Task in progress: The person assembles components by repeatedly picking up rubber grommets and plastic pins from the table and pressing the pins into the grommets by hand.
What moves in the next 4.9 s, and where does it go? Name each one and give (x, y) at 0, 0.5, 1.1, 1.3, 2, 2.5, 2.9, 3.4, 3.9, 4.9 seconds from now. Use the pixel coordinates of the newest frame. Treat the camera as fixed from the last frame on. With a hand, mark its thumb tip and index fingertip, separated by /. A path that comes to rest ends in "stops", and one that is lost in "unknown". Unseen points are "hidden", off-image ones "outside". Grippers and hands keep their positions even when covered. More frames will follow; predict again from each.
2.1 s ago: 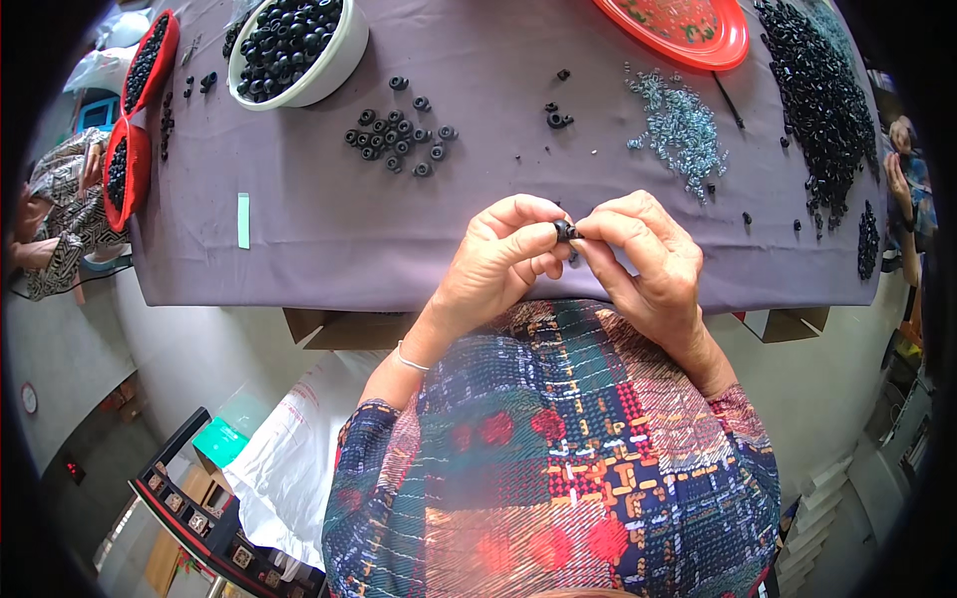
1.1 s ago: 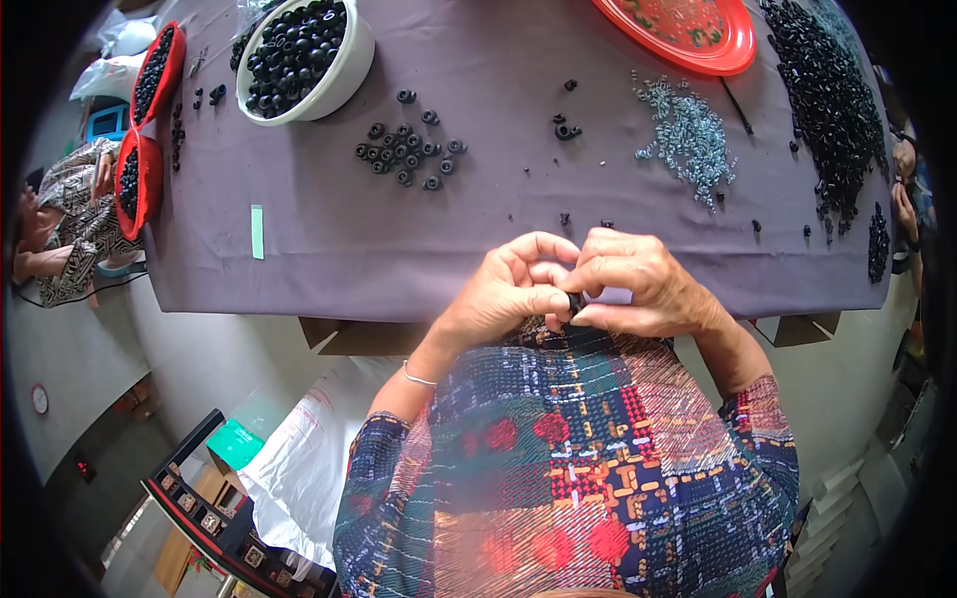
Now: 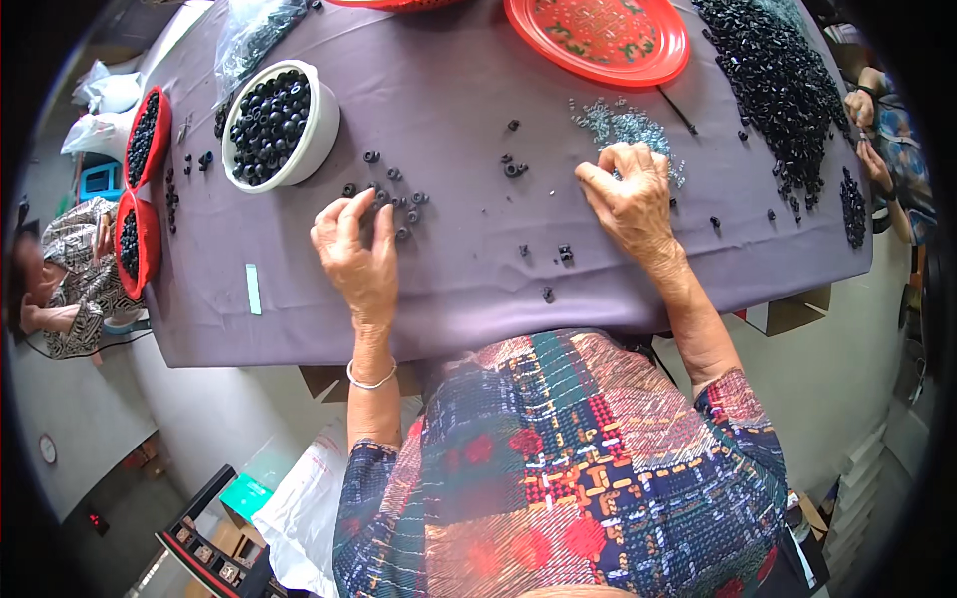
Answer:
black rubber grommet: (511, 170) (511, 170) (511, 170) (511, 170) (511, 170) (511, 170) (511, 170) (511, 170) (511, 170) (507, 236)
tiny metal spring: hidden (572, 201) (567, 195) (570, 190) (576, 190) (582, 196) (582, 192) (580, 189) (582, 188) (553, 217)
left hand: (389, 211)/(377, 198) (550, 229)/(543, 205) (556, 196)/(562, 206) (557, 184)/(563, 200) (570, 190)/(570, 191) (576, 202)/(573, 197) (561, 194)/(556, 192) (501, 227)/(499, 214) (485, 229)/(480, 216) (495, 244)/(495, 222)
right hand: (592, 186)/(589, 172) (583, 199)/(583, 192) (576, 194)/(573, 189) (584, 185)/(580, 179) (584, 187)/(582, 185) (592, 188)/(589, 187) (595, 186)/(592, 185) (592, 185)/(589, 178) (596, 183)/(593, 176) (561, 218)/(560, 211)

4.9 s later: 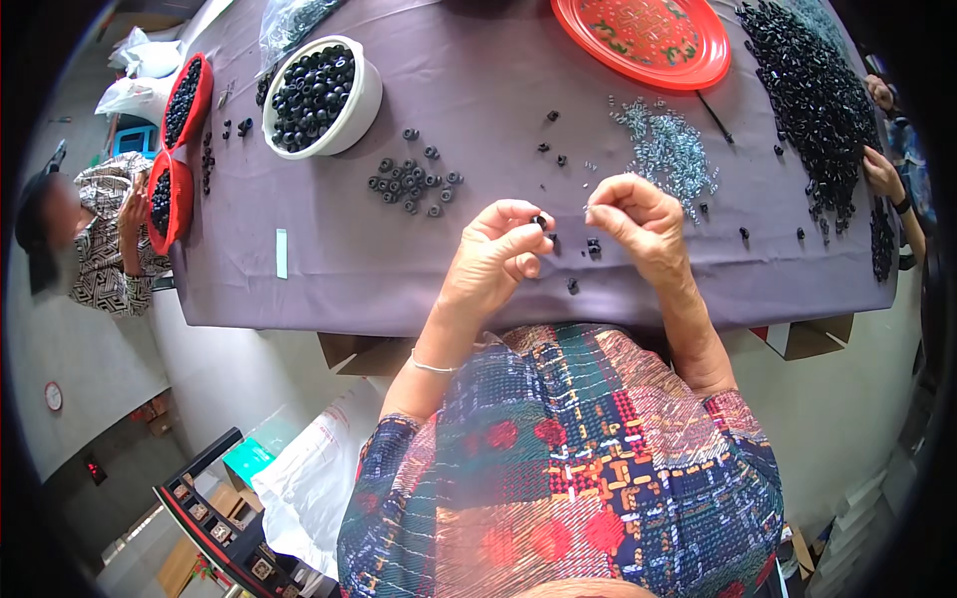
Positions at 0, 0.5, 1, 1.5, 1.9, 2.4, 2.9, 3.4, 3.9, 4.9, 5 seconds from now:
black rubber grommet: (538, 223) (554, 238) (558, 283) (522, 250) (531, 230) (555, 248) (559, 255) (559, 262) (559, 280) (526, 271) (466, 224)
small black plastic pin: (562, 160) (562, 160) (562, 160) (558, 156) (563, 210) (579, 248) (571, 257) (567, 262) hidden hidden hidden
tiny metal spring: (586, 209) (560, 237) hidden hidden hidden hidden hidden hidden hidden hidden hidden
left hand: (526, 229)/(529, 208) (540, 242)/(546, 227) (549, 283)/(558, 266) (509, 249)/(519, 231) (516, 232)/(529, 213) (538, 245)/(553, 230) (544, 252)/(555, 236) (548, 261)/(554, 238) (554, 273)/(552, 235) (513, 271)/(509, 253) (464, 231)/(457, 217)
right hand: (594, 211)/(593, 204) (568, 246)/(572, 238) (574, 265)/(577, 247) (572, 163)/(565, 152) (572, 215)/(572, 204) (590, 255)/(589, 240) (580, 264)/(583, 249) (580, 266)/(580, 256) (571, 287)/(553, 256) (570, 265)/(571, 243) (597, 201)/(599, 184)

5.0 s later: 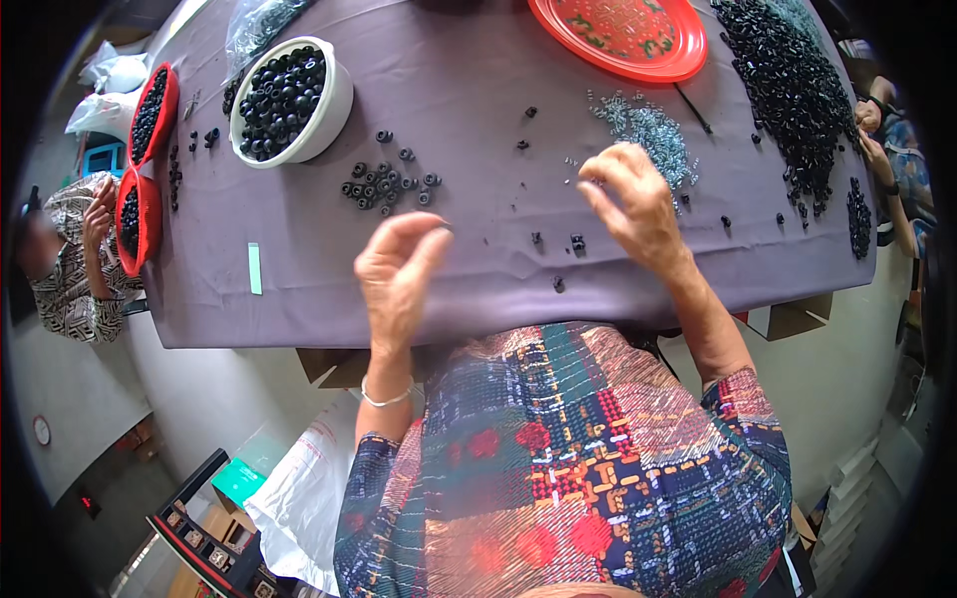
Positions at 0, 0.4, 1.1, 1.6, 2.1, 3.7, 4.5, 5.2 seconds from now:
handful of black grommets and pins: hidden hidden hidden hidden hidden outside (525, 158) hidden
left hand: (445, 236)/(437, 222) (413, 189)/(402, 172) (553, 239)/(558, 226) (557, 297)/(557, 282) (523, 225)/(519, 207) outside (538, 164)/(528, 140) (579, 156)/(576, 138)
right hand: (579, 199)/(581, 181) (586, 172)/(586, 159) (604, 219)/(608, 215) (602, 222)/(608, 219) (600, 228)/(606, 222) (608, 214)/(614, 212) stops

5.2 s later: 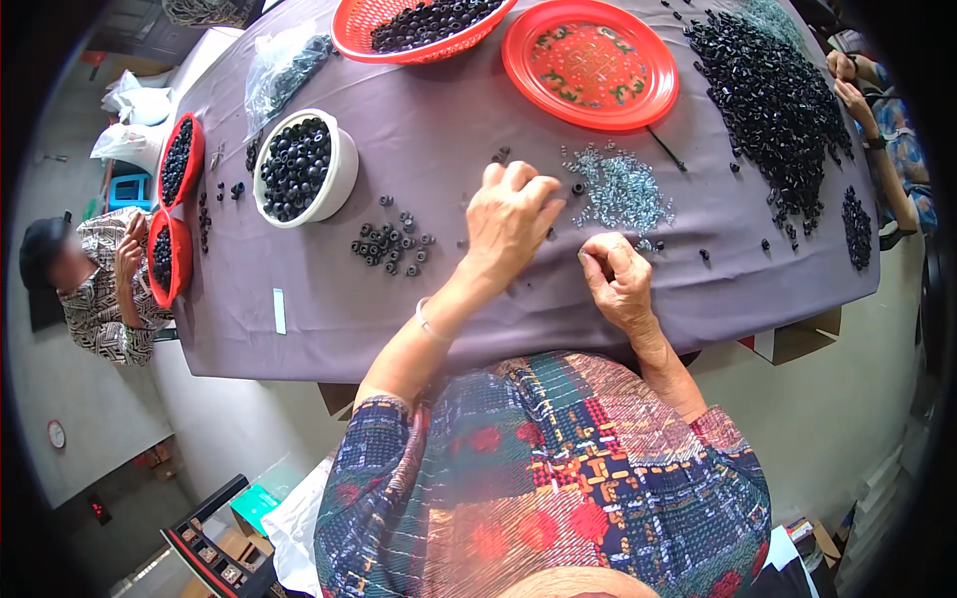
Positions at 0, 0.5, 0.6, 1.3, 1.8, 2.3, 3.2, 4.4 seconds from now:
black rubber grommet: (579, 190) (558, 194) (531, 201) (523, 275) (535, 286) (540, 290) (459, 300) (522, 292)
tiny metal spring: hidden hidden (582, 250) (545, 280) (536, 290) (533, 297) hidden hidden
small black plastic pin: hidden hidden hidden (450, 265) (450, 265) (450, 265) (455, 263) (510, 300)
left hand: (556, 206)/(552, 190) (556, 198)/(554, 182) (527, 205)/(529, 188) (500, 279)/(510, 265) (509, 290)/(518, 275) (516, 293)/(525, 282) (434, 309)/(437, 294) (492, 294)/(502, 283)
right hand: (584, 256)/(589, 250) (583, 250)/(588, 247) (583, 253)/(589, 248) (552, 281)/(550, 271) (543, 295)/(546, 288) (538, 305)/(542, 297) (466, 267)/(464, 255) (528, 303)/(524, 292)

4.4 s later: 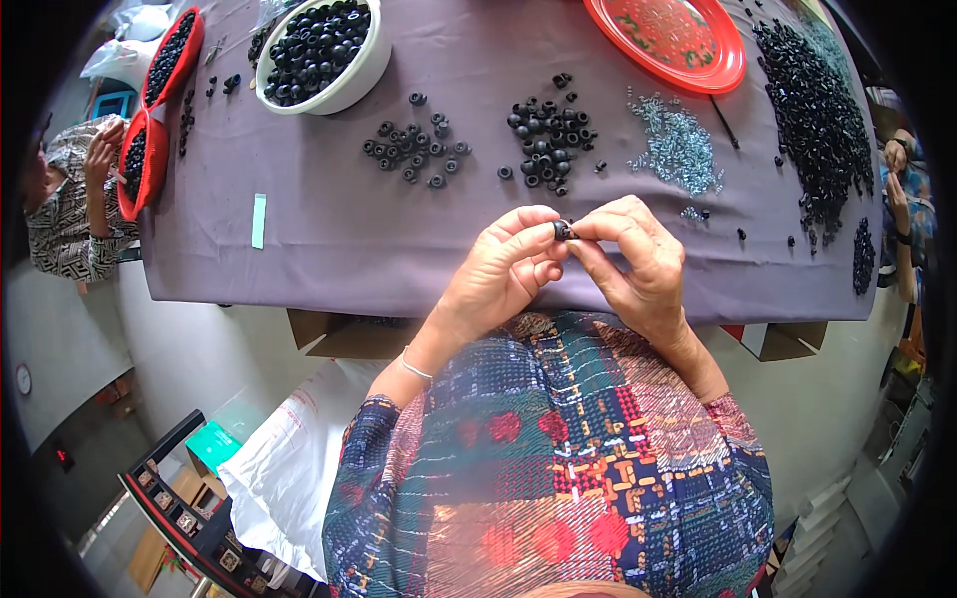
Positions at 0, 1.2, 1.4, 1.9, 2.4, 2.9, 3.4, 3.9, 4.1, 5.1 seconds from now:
black rubber grommet: (561, 230) (564, 295) (570, 301) (547, 285) hidden hidden hidden hidden hidden hidden
bunch of assembled black grommets: (414, 147) (414, 147) (414, 147) (414, 147) (423, 144) (434, 141) (435, 145) (386, 179) (361, 203) hidden
black rubber grommet with pin: hidden hidden hidden hidden (444, 186) (444, 186) (444, 186) (410, 216) (398, 237) (405, 227)
left hand: (538, 224)/(549, 214) (559, 290)/(565, 259) (562, 297)/(569, 268) (535, 284)/(538, 259) (416, 178)/(364, 129) (447, 191)/(399, 101) (436, 188)/(414, 110) (390, 211)/(366, 147) (370, 231)/(338, 176) (326, 317)/(287, 289)
right hand: (579, 241)/(584, 227) (566, 313)/(565, 284) (572, 320)/(574, 293) (547, 303)/(545, 268) (479, 188)/(454, 97) (480, 166)/(443, 92) (471, 167)/(439, 111) (418, 193)/(385, 144) (397, 214)/(357, 167) (326, 315)/(285, 298)

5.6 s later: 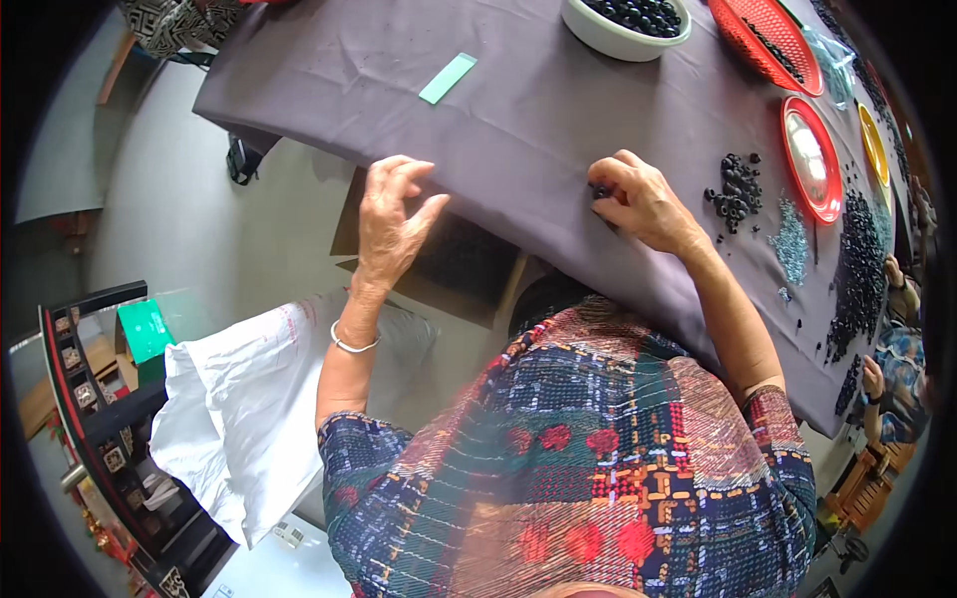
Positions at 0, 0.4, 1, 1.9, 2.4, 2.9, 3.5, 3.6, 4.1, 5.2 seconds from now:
black rubber grommet: hidden hidden hidden (659, 148) (657, 151) (709, 225) (721, 252) (720, 254) stops
left hand: (442, 202)/(430, 167) (431, 194)/(440, 170) (535, 179)/(543, 164) (642, 170)/(644, 150) (652, 157)/(655, 140) (698, 217)/(704, 211) (710, 244)/(715, 239) (710, 245)/(715, 240) (710, 244)/(717, 241) (711, 250)/(714, 250)
right hand: (597, 207)/(590, 180) (456, 220)/(452, 209) (720, 224)/(731, 205) (702, 206)/(707, 204) (729, 250)/(736, 244) (732, 259)/(737, 251) (732, 269)/(739, 265) stops

